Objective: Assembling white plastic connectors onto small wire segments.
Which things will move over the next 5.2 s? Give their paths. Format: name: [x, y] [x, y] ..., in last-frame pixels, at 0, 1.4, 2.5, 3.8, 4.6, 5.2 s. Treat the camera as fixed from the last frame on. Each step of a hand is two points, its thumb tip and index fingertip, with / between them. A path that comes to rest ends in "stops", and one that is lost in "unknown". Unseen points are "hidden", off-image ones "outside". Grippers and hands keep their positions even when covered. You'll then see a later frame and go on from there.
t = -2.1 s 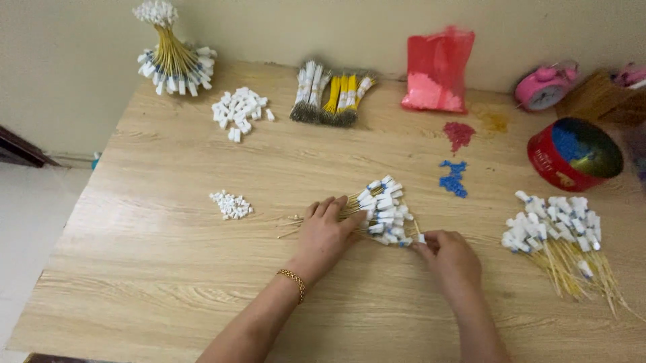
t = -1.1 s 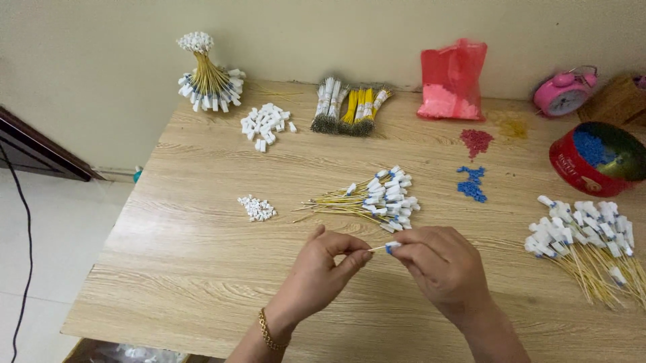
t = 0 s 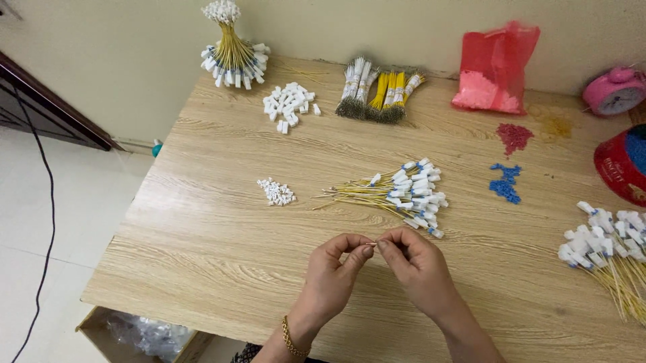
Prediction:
yellow wire with white plug: [374, 244] [386, 238] [396, 251] [385, 250] [381, 261] [381, 261]
yellow wire with white plug: hidden hidden hidden hidden [379, 173] [410, 217]
tiny white connector: hidden [325, 215] [369, 247] [369, 250] [352, 262] [352, 262]
left hand: [369, 250]/[372, 247] [331, 223]/[331, 220] [362, 249]/[368, 241] [364, 248]/[369, 245] [348, 242]/[347, 228] [390, 222]/[389, 221]
right hand: [382, 246]/[380, 246] [385, 241]/[383, 245] [383, 251]/[386, 251] [376, 248]/[379, 253] [386, 171]/[379, 168] [447, 220]/[438, 206]

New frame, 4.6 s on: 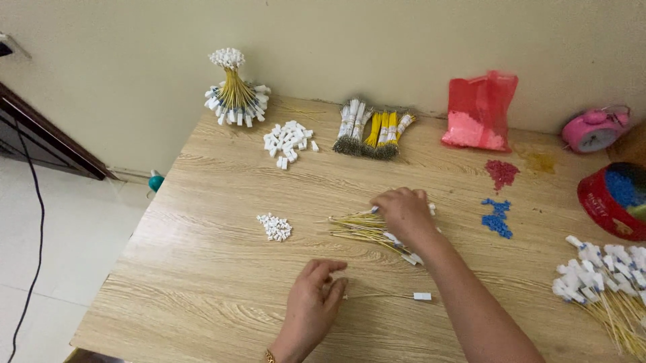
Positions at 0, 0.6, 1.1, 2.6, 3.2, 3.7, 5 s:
yellow wire with white plug: [374, 210] [451, 317] [422, 332] [347, 302] [359, 295] [394, 310] [409, 316]
left hand: [343, 282]/[343, 267] [385, 265]/[385, 264] [374, 279]/[372, 277] [352, 281]/[351, 280] [277, 242]/[272, 239] [349, 276]/[357, 273] [357, 284]/[364, 281]
right hand: [382, 208]/[374, 204] [441, 265]/[432, 252] [387, 288]/[386, 273] [370, 285]/[370, 281] [369, 282]/[372, 286] [378, 286]/[381, 292] [376, 293]/[381, 294]

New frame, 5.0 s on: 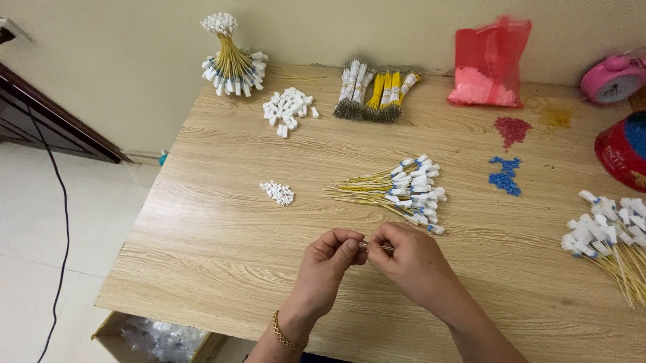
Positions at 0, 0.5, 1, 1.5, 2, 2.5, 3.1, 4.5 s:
yellow wire with white plug: [382, 247] [372, 246] [395, 245] [382, 251] stops
yellow wire with white plug: hidden hidden hidden [381, 195] [392, 208] [373, 230] [366, 232] [373, 232]
tiny white connector: [362, 244] [364, 249] [358, 253] [352, 257] stops
left hand: [354, 242]/[361, 240] [359, 246]/[364, 244] [353, 243]/[353, 238] [369, 207]/[368, 196] [381, 214]/[380, 210] [369, 236]/[368, 233] [353, 237]/[357, 233] [297, 211]/[298, 208]
right hand: [371, 248]/[377, 249] [368, 248]/[373, 251] [399, 194]/[399, 187] [394, 195]/[394, 187] [414, 215]/[415, 202] [376, 238]/[376, 226] [373, 235]/[375, 235] [372, 236]/[374, 241]

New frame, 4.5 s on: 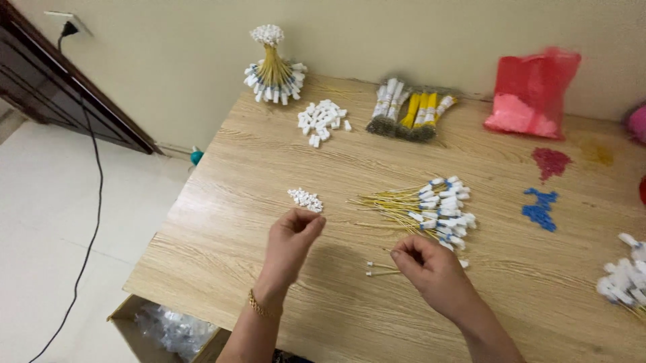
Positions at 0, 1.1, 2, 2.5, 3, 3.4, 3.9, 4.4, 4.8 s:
yellow wire with white plug: [396, 251] [409, 254] [407, 260] [405, 258] [417, 277] [417, 277] [417, 277] [417, 277] hidden
yellow wire with white plug: hidden hidden hidden hidden hidden [402, 216] [407, 217] [422, 235] [404, 250]
tiny white connector: [320, 216] [392, 251] [391, 254] [396, 256] hidden hidden hidden hidden hidden
left hand: [322, 222]/[322, 219] [383, 251]/[394, 248] [381, 253]/[391, 249] [388, 257]/[395, 254] [368, 260]/[370, 247] [397, 228]/[399, 212] [403, 229]/[401, 221] [395, 237]/[393, 236] [399, 251]/[396, 247]
right hand: [395, 255]/[395, 260] [406, 257]/[407, 260] [406, 259]/[409, 264] [400, 259]/[404, 266] [423, 227]/[425, 221] [425, 226]/[425, 216] [424, 225]/[420, 214] [464, 243]/[466, 232] [406, 260]/[407, 245]

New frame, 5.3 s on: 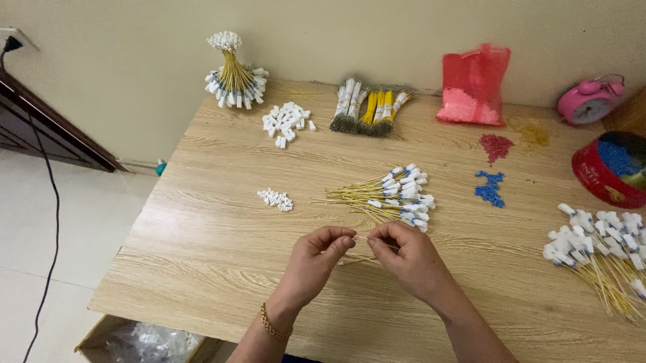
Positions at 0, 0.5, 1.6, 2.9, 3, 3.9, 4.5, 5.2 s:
yellow wire with white plug: [363, 238] [362, 243] [367, 241] [382, 248] [383, 248] [368, 249] [378, 267] [375, 264]
yellow wire with white plug: hidden hidden hidden hidden hidden hidden [364, 203] [383, 225]
tiny white connector: hidden hidden [314, 221] [360, 244] [361, 244] [364, 249] hidden hidden
left hand: [349, 240]/[355, 235] [353, 241]/[352, 242] [311, 225]/[311, 224] [353, 245]/[359, 240] [353, 245]/[359, 240] [359, 247]/[363, 243] [338, 246]/[337, 237] [362, 226]/[364, 232]
right hand: [372, 242]/[372, 243] [366, 247]/[365, 243] [364, 243]/[364, 246] [371, 248]/[373, 249] [370, 250]/[372, 250] [368, 246]/[373, 247] [372, 208]/[377, 202] [412, 233]/[418, 225]

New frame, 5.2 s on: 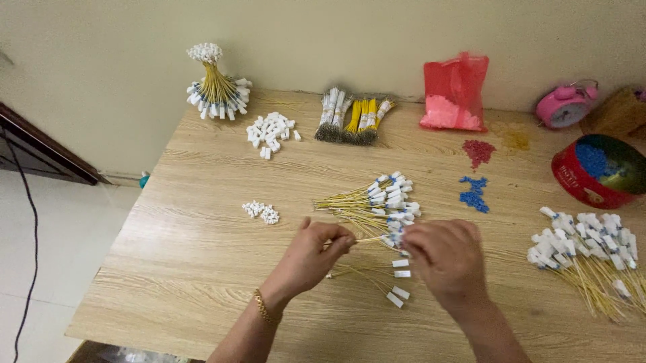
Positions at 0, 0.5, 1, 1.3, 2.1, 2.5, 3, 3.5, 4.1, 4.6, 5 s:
yellow wire with white plug: [371, 239] [352, 254] [353, 253] [351, 253] [355, 250] [360, 249] [365, 249] [362, 251] stops
left hand: [350, 239]/[352, 245] [349, 256]/[346, 257] [339, 255]/[346, 253] [341, 254]/[346, 255] [281, 222]/[276, 219] [310, 234]/[309, 237] [284, 223]/[280, 224] [335, 251]/[337, 249] [345, 254]/[350, 256] [340, 255]/[344, 255] [340, 256]/[342, 250]
right hand: [401, 247]/[407, 239] [354, 260]/[356, 251] [359, 256]/[359, 256] [358, 256]/[357, 257] [355, 254]/[355, 256] [359, 251]/[360, 257] [363, 251]/[363, 257] [362, 251]/[361, 259] stops

